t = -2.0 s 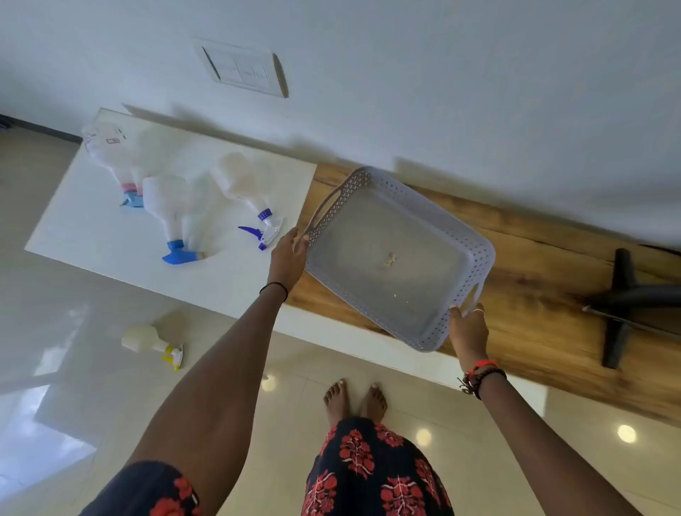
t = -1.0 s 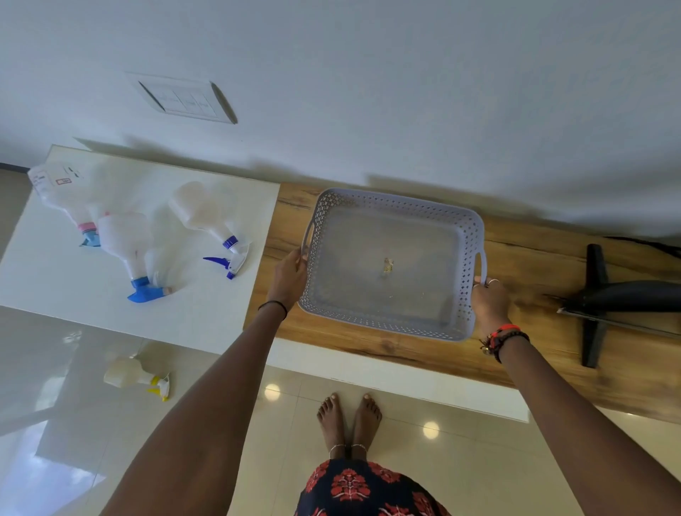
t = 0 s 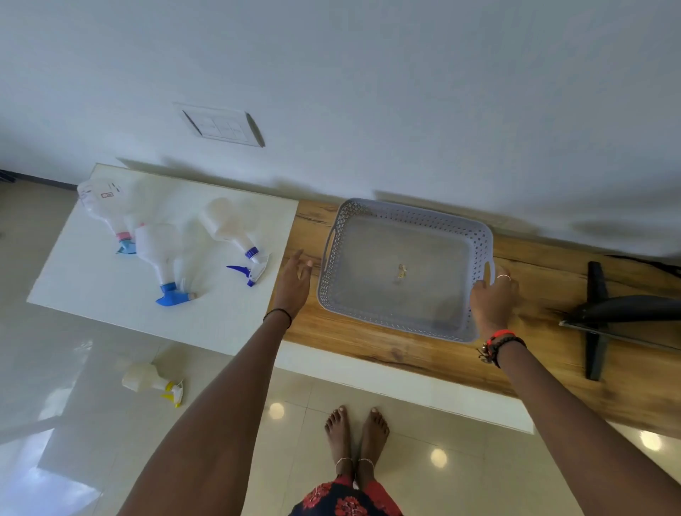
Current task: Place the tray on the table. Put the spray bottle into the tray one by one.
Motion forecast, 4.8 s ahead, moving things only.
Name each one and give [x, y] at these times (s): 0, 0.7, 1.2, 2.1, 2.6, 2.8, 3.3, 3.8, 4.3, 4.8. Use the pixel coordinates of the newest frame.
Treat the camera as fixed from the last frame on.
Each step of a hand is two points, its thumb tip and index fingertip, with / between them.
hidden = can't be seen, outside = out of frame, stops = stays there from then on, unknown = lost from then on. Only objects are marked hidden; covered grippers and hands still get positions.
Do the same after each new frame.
spray bottle with white head and dark blue trigger: [229, 228] [229, 228] [229, 228] [228, 235] [265, 216] [297, 211] [369, 227] [372, 230] [364, 217] [366, 218]
left hand: [310, 264]/[302, 251] [221, 271]/[220, 260] [196, 230]/[180, 221] [223, 239]/[207, 218] [244, 217]/[247, 209] [282, 217]/[281, 203] [356, 230]/[347, 216] [360, 232]/[354, 227] [348, 229]/[351, 225] [345, 228]/[342, 219]
right hand: [484, 282]/[499, 269] [354, 243]/[356, 237] [265, 207]/[267, 207] [231, 206]/[231, 216] [292, 212]/[283, 209] [313, 215]/[304, 216] [378, 224]/[374, 224] [381, 228]/[382, 223] [378, 224]/[379, 227] [382, 234]/[381, 234]

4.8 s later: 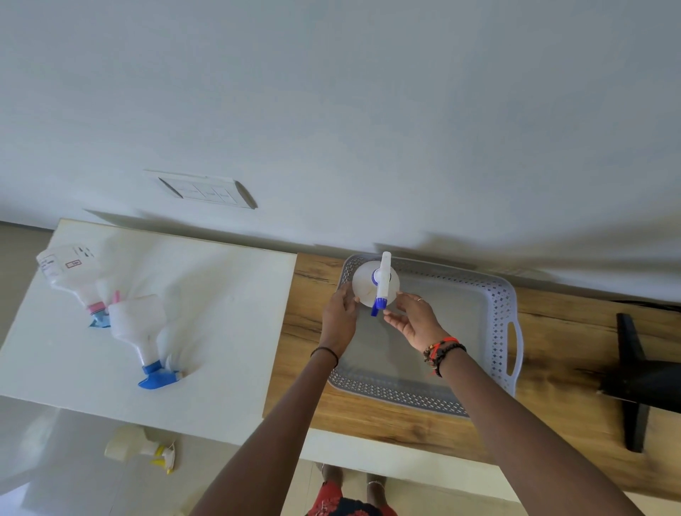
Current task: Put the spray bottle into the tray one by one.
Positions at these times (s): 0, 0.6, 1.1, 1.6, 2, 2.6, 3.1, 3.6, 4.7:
spray bottle with blue head: [140, 329] [140, 329] [140, 329] [140, 329] [148, 328] [167, 349] [245, 375] [381, 387] [430, 326]
left hand: [355, 298]/[349, 283] [303, 350]/[294, 334] [130, 372]/[132, 362] [113, 324]/[94, 312] [144, 323]/[122, 295] [140, 333]/[154, 331] [220, 344]/[240, 359] [361, 395]/[367, 386] [414, 335]/[413, 312]
right hand: [395, 298]/[393, 295] [363, 347]/[358, 349] [238, 345]/[232, 347] [150, 309]/[163, 306] [141, 300]/[153, 296] [145, 332]/[163, 311] [231, 371]/[253, 335] [396, 390]/[398, 368] [448, 330]/[440, 322]

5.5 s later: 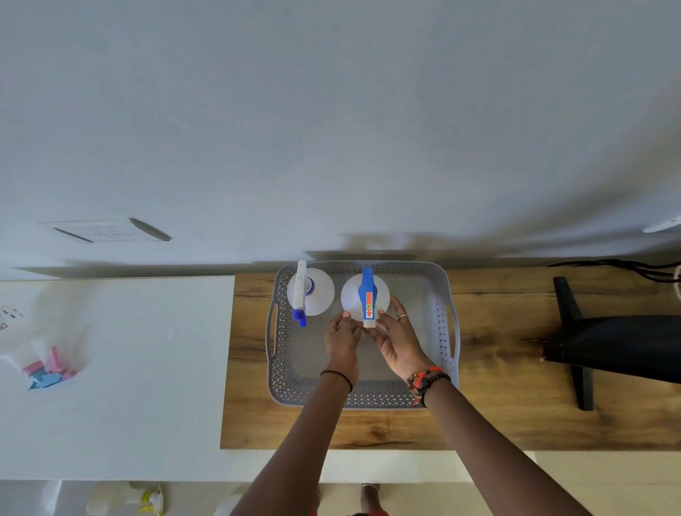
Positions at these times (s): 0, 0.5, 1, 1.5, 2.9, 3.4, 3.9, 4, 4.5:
spray bottle with pink and light blue head: [15, 340] [15, 340] [15, 340] [15, 340] [9, 337] [18, 353] [62, 343] [68, 348] [186, 418]
left hand: [349, 316]/[352, 314] [351, 315]/[355, 307] [327, 327]/[335, 327] [210, 390]/[226, 385] [5, 345]/outside outside [14, 348]/[59, 340] [29, 354]/[77, 344] [155, 405]/[202, 399]
right hand: [376, 313]/[386, 295] [373, 311]/[382, 290] [369, 344]/[365, 332] [268, 374]/[262, 371] outside/[7, 326] [13, 327]/[26, 332] [50, 330]/[58, 320] [65, 335]/[65, 329] [180, 454]/[158, 412]

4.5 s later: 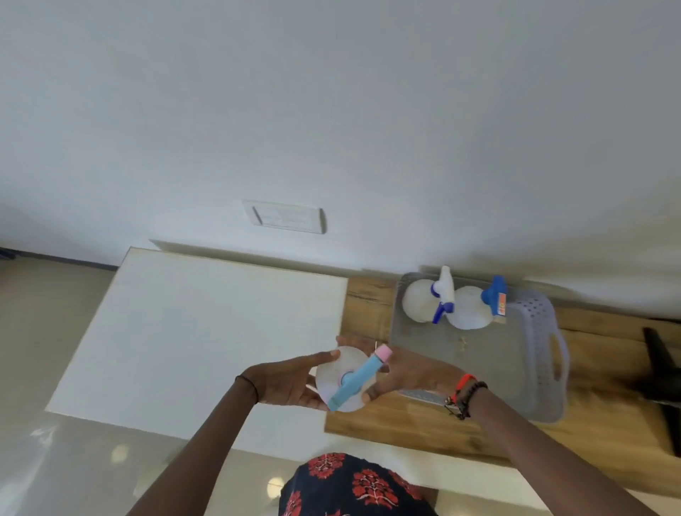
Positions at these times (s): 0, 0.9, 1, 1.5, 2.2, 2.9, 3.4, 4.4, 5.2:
spray bottle with pink and light blue head: [348, 379] [548, 384] [548, 375] [524, 347] [521, 325] [521, 309] stops
left hand: [338, 357]/[343, 371] [547, 386]/[537, 370] [547, 377]/[536, 363] [510, 344]/[506, 342] [505, 330]/[503, 335] [510, 326]/[500, 322] [501, 337]/[502, 338] outside outside
right hand: [359, 402]/[341, 363] [535, 399]/[548, 375] [535, 390]/[551, 367] [521, 366]/[537, 333] [515, 341]/[541, 319] [524, 330]/[542, 314] [534, 355]/[545, 336] [370, 506]/[373, 474] outside

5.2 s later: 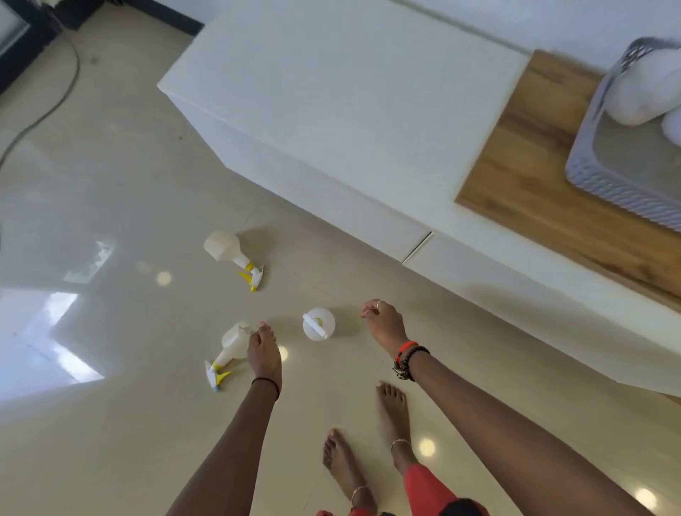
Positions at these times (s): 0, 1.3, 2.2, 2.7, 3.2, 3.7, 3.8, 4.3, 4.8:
spray bottle with white head and yellow collar: [318, 323] [326, 323] [402, 264] [557, 246] outside outside [672, 134] [635, 152] [629, 152]
left hand: [264, 325]/[277, 332] [315, 319]/[315, 319] [376, 252]/[373, 248] [536, 211]/[521, 199] outside outside/[672, 96] [676, 105]/[660, 105] [645, 127]/[626, 123] [643, 126]/[621, 124]
right hand: [372, 313]/[362, 311] [337, 314]/[333, 304] [443, 260]/[440, 246] [652, 222]/[605, 226] outside outside outside outside/[667, 152] [679, 138]/[662, 152]

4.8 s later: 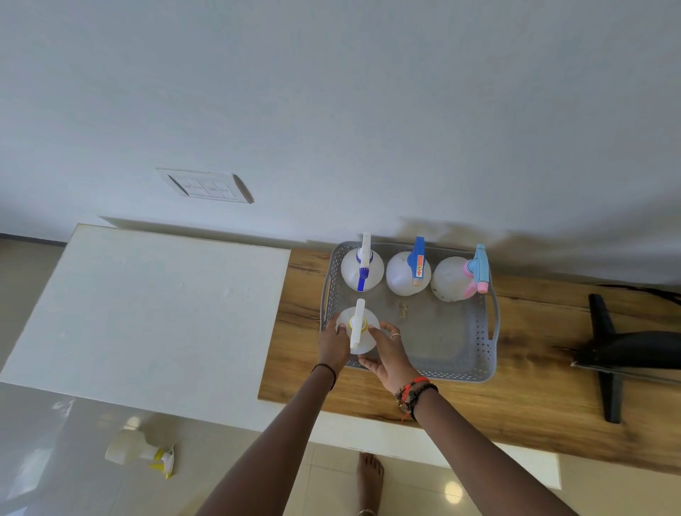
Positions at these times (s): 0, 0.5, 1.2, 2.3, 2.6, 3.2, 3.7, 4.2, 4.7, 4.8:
left hand: [344, 326]/[342, 313] [329, 335]/[329, 325] outside/[150, 512] outside outside outside outside outside outside outside
right hand: [367, 329]/[375, 325] [382, 341]/[385, 338] [230, 496]/[227, 497] outside outside outside outside outside outside outside

